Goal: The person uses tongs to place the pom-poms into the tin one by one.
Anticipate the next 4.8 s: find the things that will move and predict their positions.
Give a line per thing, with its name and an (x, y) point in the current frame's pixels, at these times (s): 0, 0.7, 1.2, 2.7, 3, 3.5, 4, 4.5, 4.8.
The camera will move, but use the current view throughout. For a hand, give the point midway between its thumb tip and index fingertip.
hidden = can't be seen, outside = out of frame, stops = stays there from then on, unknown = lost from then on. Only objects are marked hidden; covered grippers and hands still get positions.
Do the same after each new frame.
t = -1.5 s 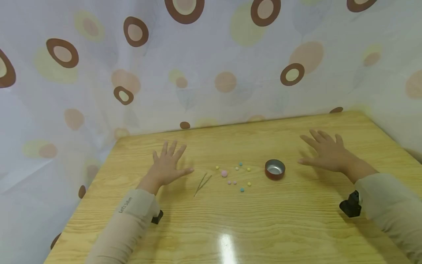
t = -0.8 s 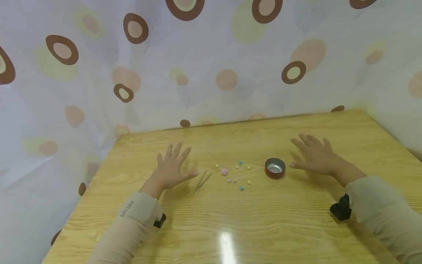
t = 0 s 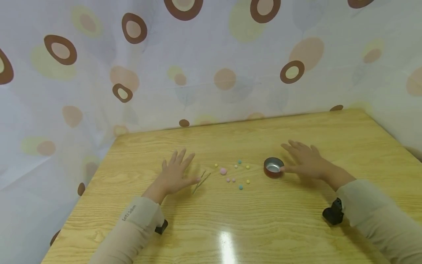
right hand: (283, 155) (276, 160) (274, 161) (271, 163) stops

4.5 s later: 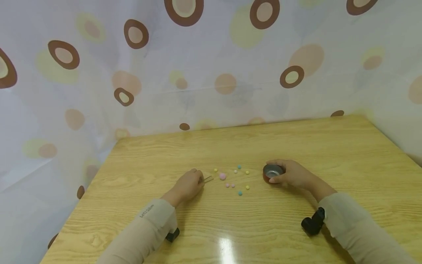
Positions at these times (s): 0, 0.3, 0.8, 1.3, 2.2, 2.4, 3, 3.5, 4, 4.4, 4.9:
small metal tongs: (206, 180) (206, 180) (205, 173) (206, 171) (210, 170) stops
left hand: (209, 180) (209, 180) (207, 174) (207, 171) (213, 170) stops

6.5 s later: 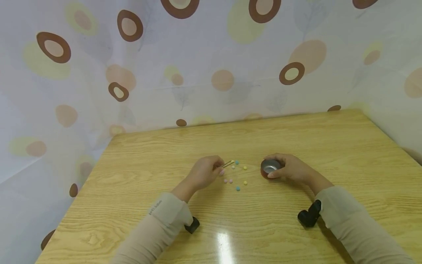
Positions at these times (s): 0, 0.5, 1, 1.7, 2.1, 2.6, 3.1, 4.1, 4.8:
small metal tongs: (226, 165) (238, 164) (252, 167) (259, 165) (260, 166) (261, 168) (261, 167) (254, 166) (231, 162)
small yellow pom-pom: (232, 161) (245, 161) (259, 163) (266, 163) (267, 165) (267, 167) (267, 166) (269, 174) (269, 174)
left hand: (228, 166) (239, 166) (252, 167) (259, 166) (260, 165) (260, 166) (260, 166) (255, 166) (234, 163)

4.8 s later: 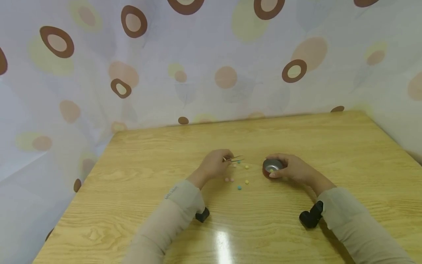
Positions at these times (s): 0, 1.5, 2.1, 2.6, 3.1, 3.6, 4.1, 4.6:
small metal tongs: (234, 159) (206, 172) (211, 171) (213, 171) (214, 171) (215, 172) (216, 171) (218, 168)
left hand: (237, 159) (210, 171) (215, 171) (216, 170) (218, 171) (217, 172) (218, 172) (220, 168)

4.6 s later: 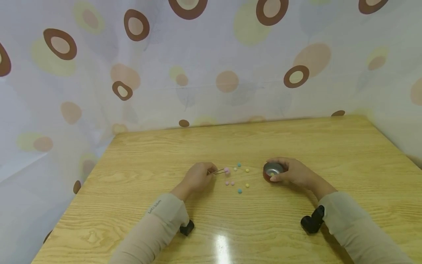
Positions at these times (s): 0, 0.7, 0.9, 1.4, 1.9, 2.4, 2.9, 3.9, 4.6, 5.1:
small metal tongs: (218, 172) (232, 169) (237, 168) (248, 166) (257, 168) (260, 167) (259, 167) (259, 167) (253, 165) (242, 164)
large pink pom-pom: (227, 171) (241, 167) (246, 167) (258, 165) (267, 167) (269, 167) (269, 167) (269, 172) stops
left hand: (221, 172) (233, 169) (238, 168) (249, 166) (258, 168) (260, 167) (260, 167) (260, 167) (253, 165) (244, 165)

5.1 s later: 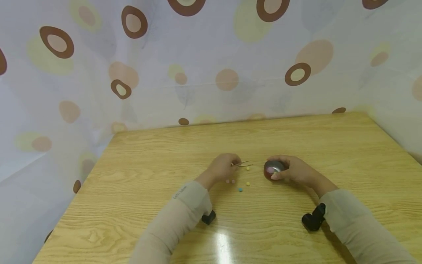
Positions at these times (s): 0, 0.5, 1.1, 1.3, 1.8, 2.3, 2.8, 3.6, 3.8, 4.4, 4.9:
small metal tongs: (243, 164) (232, 168) (222, 175) (221, 178) (217, 181) (219, 183) (220, 183) (224, 176) (227, 173) (242, 166) (253, 165)
small pink pom-pom: (228, 181) (228, 181) (228, 181) (228, 181) (228, 181) (228, 181) (227, 184) (232, 177) (235, 171) (250, 165) (262, 165)
left hand: (244, 164) (233, 169) (224, 175) (223, 177) (220, 180) (220, 182) (221, 182) (225, 176) (229, 171) (243, 166) (253, 165)

